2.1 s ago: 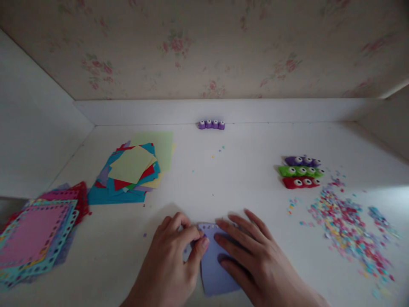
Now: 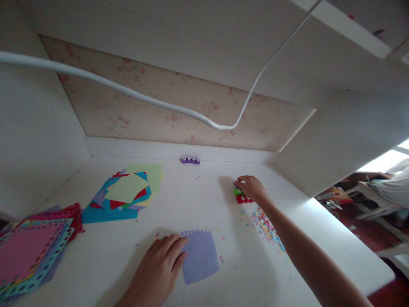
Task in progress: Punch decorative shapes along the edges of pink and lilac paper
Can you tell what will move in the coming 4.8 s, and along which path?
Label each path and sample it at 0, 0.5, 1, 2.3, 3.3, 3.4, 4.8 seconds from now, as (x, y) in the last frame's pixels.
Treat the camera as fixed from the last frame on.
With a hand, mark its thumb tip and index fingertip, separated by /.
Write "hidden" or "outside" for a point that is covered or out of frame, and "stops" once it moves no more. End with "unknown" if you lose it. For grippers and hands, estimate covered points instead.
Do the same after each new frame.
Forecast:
purple craft punch: (197, 161) (197, 161) (197, 162) (181, 235) (185, 239) (185, 239) (189, 244)
lilac paper square: (199, 256) (199, 256) (199, 256) (204, 245) (207, 246) (208, 246) (200, 258)
left hand: (183, 251)/(190, 242) (186, 263)/(190, 267) (194, 260)/(192, 256) (179, 240)/(182, 230) (183, 244)/(185, 235) (183, 244)/(186, 235) (184, 249)/(188, 243)
right hand: (237, 182)/(237, 182) (219, 175)/(218, 174) (193, 163)/(195, 160) (207, 239)/(203, 231) (207, 237)/(206, 225) (207, 237)/(206, 226) (207, 247)/(195, 237)

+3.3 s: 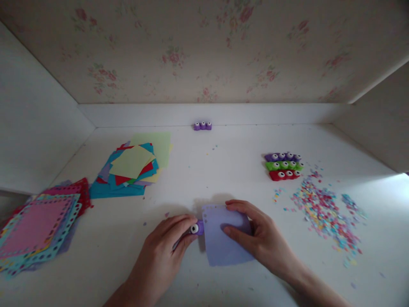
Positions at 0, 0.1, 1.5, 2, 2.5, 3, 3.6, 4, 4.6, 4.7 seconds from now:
purple craft punch: (197, 228) (197, 228) (201, 234) (202, 232) (202, 233) (202, 233) (202, 234) (202, 233) (204, 245) (182, 242)
lilac paper square: (227, 235) (228, 235) (217, 244) stops
left hand: (194, 233)/(197, 222) (194, 234)/(197, 223) (196, 240)/(201, 232) (196, 237)/(201, 228) (196, 237)/(200, 229) (196, 236)/(201, 230) (195, 240)/(199, 229) (201, 231)/(204, 230) (197, 231)/(198, 239) (182, 226)/(184, 229)
right hand: (226, 227)/(225, 210) (226, 227)/(225, 210) (227, 236)/(210, 222) (227, 236)/(211, 223) (227, 236)/(211, 224) (226, 234)/(211, 222) (227, 235)/(211, 223) (226, 234)/(210, 222) (224, 239)/(211, 227) (223, 240)/(211, 229)

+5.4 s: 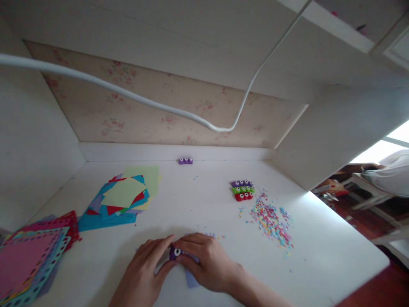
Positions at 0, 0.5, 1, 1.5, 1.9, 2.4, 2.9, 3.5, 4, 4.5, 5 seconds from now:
purple craft punch: (176, 253) (242, 176) (243, 178) (245, 179) stops
purple craft punch: (190, 161) (190, 161) (190, 161) (190, 161) (191, 161) (177, 216) (175, 243) (180, 253) (181, 255) stops
lilac paper square: (199, 263) (199, 263) (199, 263) (199, 263) (199, 263) (199, 263) (204, 258) (208, 257) (207, 260) stops
left hand: (174, 258)/(174, 236) (169, 257)/(172, 244) (169, 255)/(172, 244) (165, 251)/(174, 245) (160, 247)/(167, 245) (162, 246)/(167, 236) (173, 250)/(177, 236) (177, 258)/(182, 245) (179, 258)/(183, 248) stops
right hand: (177, 263)/(168, 250) (242, 176)/(242, 176) unknown

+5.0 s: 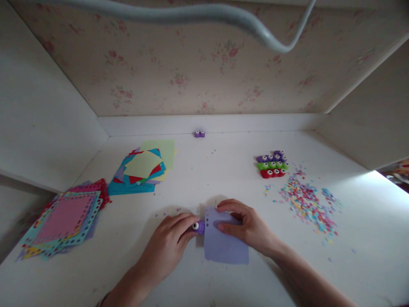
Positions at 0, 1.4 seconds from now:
lilac paper square: (226, 237) (215, 230)
right hand: (219, 227)/(217, 214) (221, 231)/(208, 212)

